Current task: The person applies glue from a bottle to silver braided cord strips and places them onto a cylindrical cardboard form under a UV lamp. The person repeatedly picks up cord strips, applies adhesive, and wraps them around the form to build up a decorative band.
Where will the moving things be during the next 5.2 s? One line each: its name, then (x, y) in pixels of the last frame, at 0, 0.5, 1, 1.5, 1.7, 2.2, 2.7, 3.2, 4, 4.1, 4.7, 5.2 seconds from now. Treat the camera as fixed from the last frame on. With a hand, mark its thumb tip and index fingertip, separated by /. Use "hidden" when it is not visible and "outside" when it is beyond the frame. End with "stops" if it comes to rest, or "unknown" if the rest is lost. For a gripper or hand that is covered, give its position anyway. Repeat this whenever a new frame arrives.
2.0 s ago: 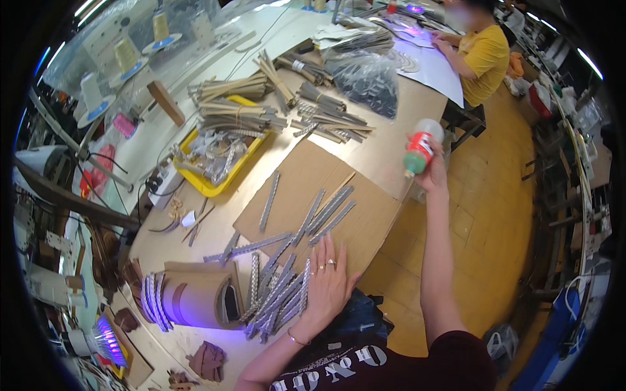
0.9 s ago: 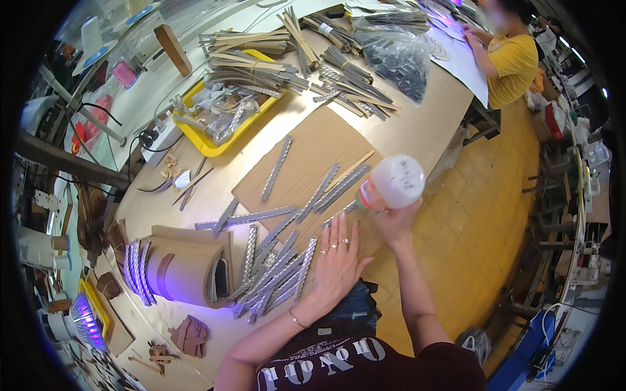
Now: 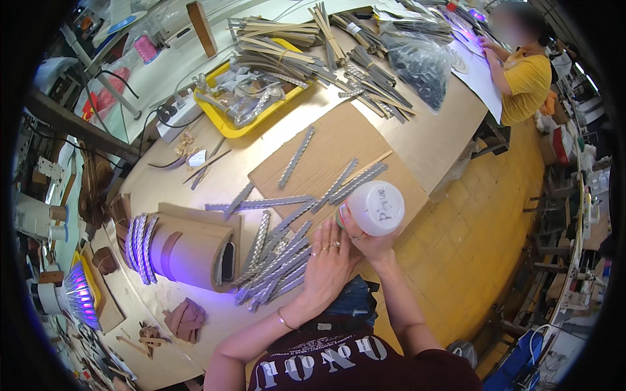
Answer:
glue bottle with red label: (373, 209) (447, 169) (432, 179) (428, 176) (425, 175) (438, 180) (429, 138) (438, 140) (440, 146) stops
silver braided cord strip: (363, 205) (368, 205) (368, 205) (368, 205) (368, 205) (368, 205) (368, 205) (368, 205) (385, 218) stops
silver braided cord strip: (239, 199) (239, 199) (239, 194) (240, 189) (205, 162) (361, 197) stops
left hand: (356, 258)/(342, 226) (356, 252)/(341, 221) (277, 205)/(266, 187) (228, 198)/(231, 200) (189, 184)/(186, 182) (351, 223)/(346, 211) (324, 293)/(322, 281) (342, 250)/(332, 227) (347, 245)/(345, 238) (346, 247)/(345, 239) (344, 255)/(345, 249) (353, 257)/(348, 238)
right hand: (347, 211)/(378, 188) (458, 163)/(447, 154) (447, 177)/(429, 161) (444, 174)/(428, 157) (441, 173)/(425, 157) (454, 174)/(436, 160) (435, 118)/(434, 124) (442, 118)/(437, 125) (365, 247)/(368, 229) (361, 250)/(364, 231) (363, 253)/(362, 237) (367, 255)/(363, 235)

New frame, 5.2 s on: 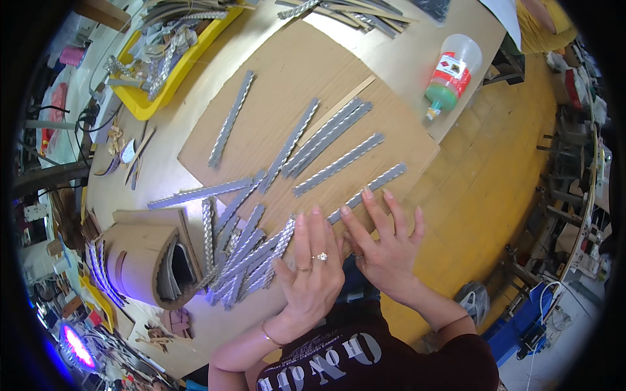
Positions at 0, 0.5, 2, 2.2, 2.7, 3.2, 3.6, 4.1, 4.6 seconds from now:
silver braided cord strip: (367, 193) (372, 174) (336, 197) (338, 194) (339, 195) (337, 195) (324, 200) (325, 201) (334, 193)
left hand: (335, 241)/(324, 218) (375, 231)/(368, 197) (374, 228)/(366, 201) (369, 227)/(363, 204) (371, 234)/(360, 208) (381, 232)/(370, 200) (365, 229)/(363, 205) (366, 237)/(361, 209) (369, 230)/(368, 204)
right hand: (357, 234)/(347, 209) (403, 197)/(397, 169) (387, 191)/(395, 182) (387, 192)/(392, 178) (390, 193)/(394, 177) (392, 190)/(401, 180) (374, 217)/(378, 209) (363, 226)/(359, 220) (377, 207)/(383, 202)

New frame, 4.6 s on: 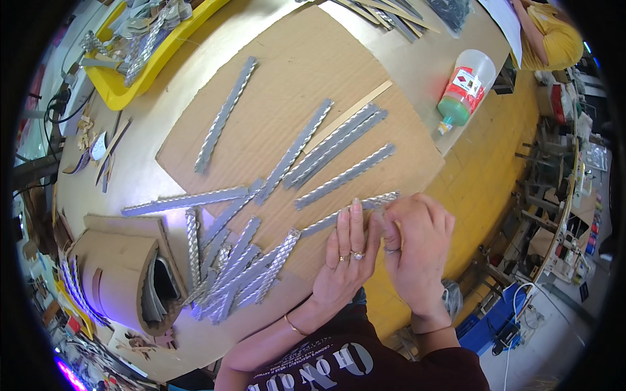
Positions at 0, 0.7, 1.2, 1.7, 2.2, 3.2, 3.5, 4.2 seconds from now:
right hand: (381, 221)/(389, 217) (376, 223)/(392, 223) (379, 203)/(409, 205) (392, 195)/(418, 185) (392, 195)/(418, 195) (383, 196)/(396, 191) (387, 199)/(398, 195) (393, 204)/(394, 185)

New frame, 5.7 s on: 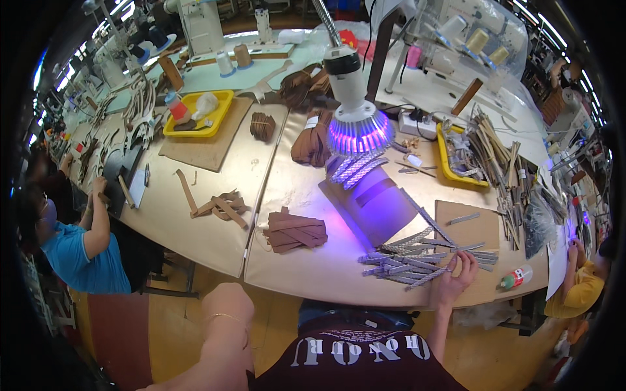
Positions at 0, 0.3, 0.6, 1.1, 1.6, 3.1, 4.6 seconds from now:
right hand: (456, 258)/(459, 253) (444, 247)/(450, 238) (420, 223)/(428, 203) (398, 246)/(399, 222) (386, 262)/(395, 235) (401, 258)/(409, 241) (394, 250)/(400, 230)

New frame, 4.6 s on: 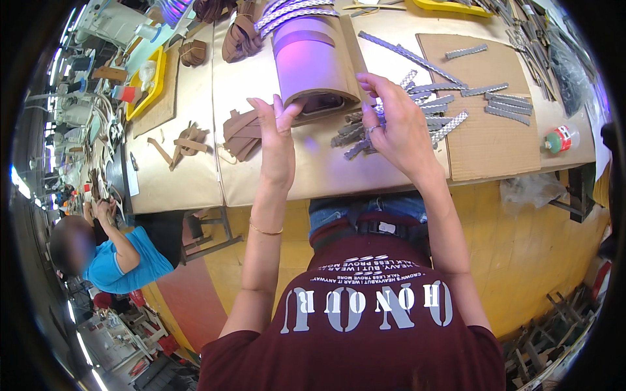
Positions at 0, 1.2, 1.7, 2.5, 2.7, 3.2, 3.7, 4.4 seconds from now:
silver braided cord strip: (431, 67) (431, 67) (419, 64) (368, 27) (332, 52) (304, 76) (302, 71) (311, 71)
left hand: (242, 106)/(302, 95) (240, 122)/(266, 109) (316, 113)/(291, 85) (302, 130)/(285, 111) (305, 95)/(293, 85) (292, 97)/(285, 82) (292, 98)/(287, 83) (275, 97)/(282, 90)
right hand: (370, 107)/(364, 76) (400, 99)/(396, 79) (423, 68)/(427, 57) (371, 32)/(366, 27) (329, 50)/(329, 37) (340, 72)/(310, 61) (334, 75)/(302, 65) (350, 71)/(337, 35)

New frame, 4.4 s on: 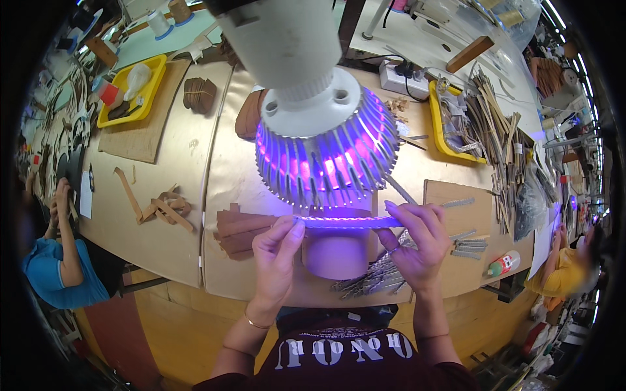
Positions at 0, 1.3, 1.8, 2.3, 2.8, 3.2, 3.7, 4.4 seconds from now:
silver braided cord strip: (347, 222) (361, 233) (374, 221) (337, 240) (341, 268) (370, 259) (364, 260) (374, 263)
bundle of tan and grey strips: (482, 122) (482, 122) (482, 122) (482, 122) (482, 122) (482, 122) (482, 122) (496, 114)
left hand: (301, 229)/(309, 223) (308, 223)/(302, 207) (334, 232)/(335, 225) (337, 250)/(339, 236) (308, 235)/(319, 228) (361, 226)/(367, 220) (341, 227)/(348, 222) (353, 240)/(357, 232)
right hand: (378, 231)/(388, 204) (382, 203)/(403, 156) (383, 209)/(451, 176) (349, 248)/(351, 244) (416, 223)/(419, 214) (460, 223)/(464, 217) (473, 172)/(496, 155) (508, 139)/(513, 130)

